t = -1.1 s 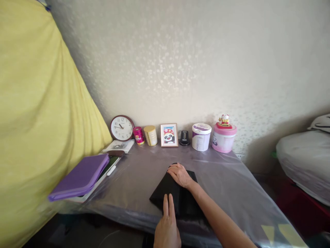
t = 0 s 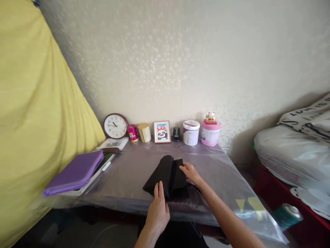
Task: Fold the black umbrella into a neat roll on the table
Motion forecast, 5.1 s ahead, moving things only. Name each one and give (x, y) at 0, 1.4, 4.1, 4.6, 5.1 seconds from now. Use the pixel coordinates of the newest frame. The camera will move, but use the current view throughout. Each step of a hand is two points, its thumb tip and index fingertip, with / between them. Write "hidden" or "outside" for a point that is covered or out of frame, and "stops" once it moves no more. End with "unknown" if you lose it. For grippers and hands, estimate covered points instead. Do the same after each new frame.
black folding umbrella: (166, 178) (162, 177) (173, 182) (169, 180) (171, 183)
right hand: (179, 166)/(179, 167) (164, 170)/(160, 170) (175, 167)/(180, 162) (171, 172)/(181, 164) (173, 173)/(180, 164)

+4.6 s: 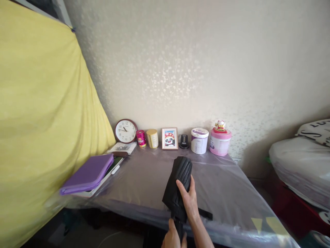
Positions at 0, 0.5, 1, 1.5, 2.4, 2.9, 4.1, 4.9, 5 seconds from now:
black folding umbrella: (178, 189) (180, 193) (182, 197) (182, 198) (182, 200) (183, 202) (181, 188) stops
right hand: (180, 181)/(190, 173) (183, 182)/(190, 174) (184, 182)/(183, 178) (184, 183)/(182, 179) (180, 184)/(183, 182) (183, 185)/(183, 183) (183, 183)/(190, 175) (186, 192)/(182, 196) (183, 189)/(180, 193)

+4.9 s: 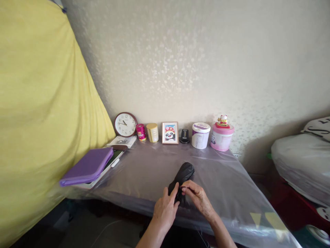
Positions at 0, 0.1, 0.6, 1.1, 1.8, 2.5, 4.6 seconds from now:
black folding umbrella: (179, 182) (179, 182) (179, 185) (178, 186) (179, 184) (174, 183) (174, 169)
left hand: (175, 201)/(178, 184) (175, 202)/(178, 185) (173, 209)/(171, 187) (167, 214)/(170, 188) (163, 212)/(170, 189) (154, 200)/(159, 182) (172, 190)/(170, 184)
right hand: (185, 188)/(181, 191) (183, 184)/(179, 188) (177, 177)/(176, 176) (176, 179)/(169, 176) (203, 184)/(199, 183) (207, 185)/(203, 184) (193, 177)/(196, 185)

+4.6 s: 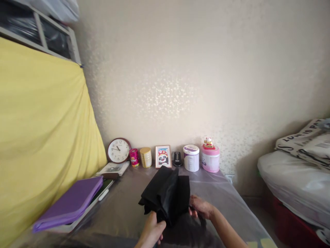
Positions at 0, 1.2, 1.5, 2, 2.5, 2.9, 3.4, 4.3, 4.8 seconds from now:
black folding umbrella: (166, 195) (177, 210) (179, 213) (179, 210) (176, 210) (175, 209) (176, 210) (178, 209) (175, 209)
left hand: (163, 221)/(162, 214) (162, 242)/(160, 217) (162, 244)/(160, 214) (161, 246)/(161, 217) (163, 243)/(160, 215) (165, 245)/(169, 213) (163, 244)/(169, 213) (164, 241)/(165, 211) (165, 241)/(164, 213)
right hand: (185, 203)/(188, 211) (185, 188)/(180, 187) (174, 194)/(166, 189) (168, 185)/(166, 187) (163, 193)/(162, 195) (163, 193)/(161, 193) (164, 195)/(164, 198) (194, 197)/(195, 196) (175, 193)/(175, 195)

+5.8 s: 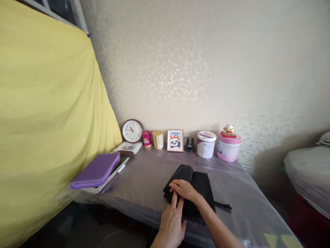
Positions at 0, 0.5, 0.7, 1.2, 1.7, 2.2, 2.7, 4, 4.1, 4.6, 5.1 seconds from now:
left hand: (180, 222)/(182, 195) (177, 225)/(181, 193) (178, 227)/(181, 193) (176, 224)/(181, 193) (176, 220)/(178, 193) (177, 221)/(178, 197) (178, 220)/(178, 198) (175, 214)/(180, 193) (175, 215)/(180, 192) (181, 216)/(180, 190) (180, 220)/(178, 190)
right hand: (172, 183)/(170, 190) (174, 188)/(170, 190) (175, 180)/(173, 182) (189, 163)/(188, 164) (206, 189)/(205, 187) (180, 174)/(180, 170) (175, 179)/(175, 174) (192, 162)/(190, 164) (201, 166)/(199, 167) (207, 182)/(207, 184) (188, 169)/(189, 168)

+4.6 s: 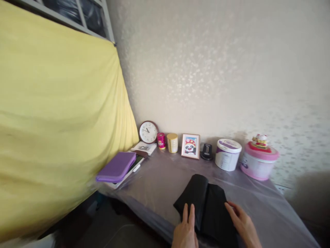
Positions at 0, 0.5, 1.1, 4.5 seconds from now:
black folding umbrella: (204, 207) (198, 206) (196, 203) (210, 209)
left hand: (191, 237)/(191, 205) (190, 241)/(190, 205) (191, 245)/(188, 210) (196, 232)/(190, 205)
right hand: (225, 203)/(224, 203) (202, 184)/(203, 181) (186, 186)/(188, 181) (231, 221)/(223, 215)

